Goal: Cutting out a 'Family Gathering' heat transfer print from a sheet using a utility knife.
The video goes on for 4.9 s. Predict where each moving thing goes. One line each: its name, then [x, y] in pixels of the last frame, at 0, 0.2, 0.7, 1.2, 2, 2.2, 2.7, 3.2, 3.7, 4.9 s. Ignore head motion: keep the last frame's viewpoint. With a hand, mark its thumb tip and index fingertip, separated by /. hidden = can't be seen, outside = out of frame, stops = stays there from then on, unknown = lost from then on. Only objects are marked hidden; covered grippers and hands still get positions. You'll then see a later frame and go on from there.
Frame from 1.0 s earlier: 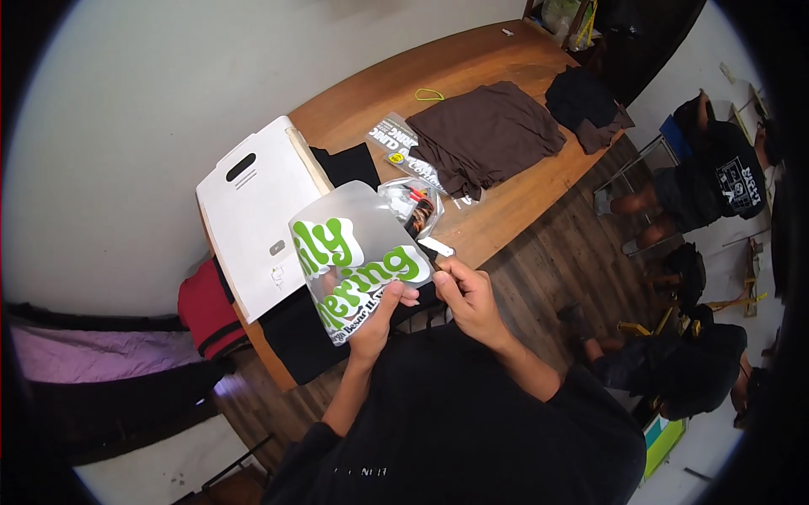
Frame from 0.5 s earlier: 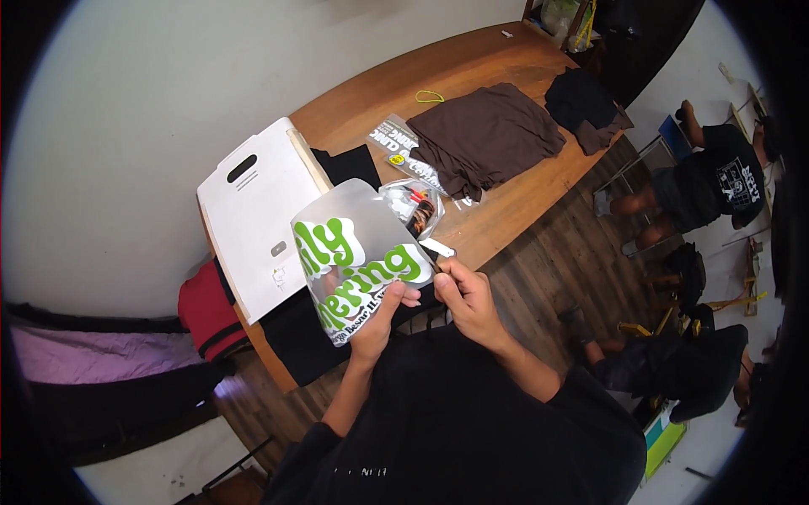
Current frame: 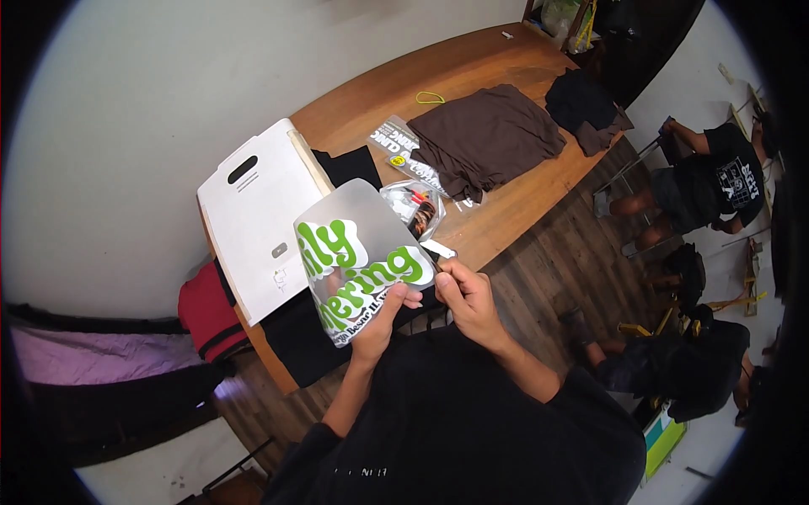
green 'Family Gathering' transfer sheet: [358, 260] [358, 262] [366, 259] [397, 270] [351, 273] [344, 272] [365, 265] [355, 280] [358, 284] [359, 289]
small dark cutting tool: [440, 268] [439, 267] [447, 256] [467, 210] [457, 215] [455, 229] [460, 228] [446, 226] [440, 246] [439, 247]
left hand: [392, 282]/[353, 254] [392, 283]/[359, 256] [397, 279]/[366, 254] [426, 298]/[406, 261] [375, 291]/[352, 261] [366, 291]/[344, 259] [392, 292]/[351, 256] [392, 299]/[363, 261] [390, 304]/[367, 268] [391, 303]/[375, 272]
right hand: [435, 269]/[433, 279] [434, 270]/[432, 280] [439, 259]/[436, 268] [440, 214]/[434, 201] [442, 219]/[424, 207] [447, 224]/[427, 213] [427, 233]/[422, 220] [445, 225]/[429, 216] [438, 252]/[424, 243] [438, 253]/[424, 245]

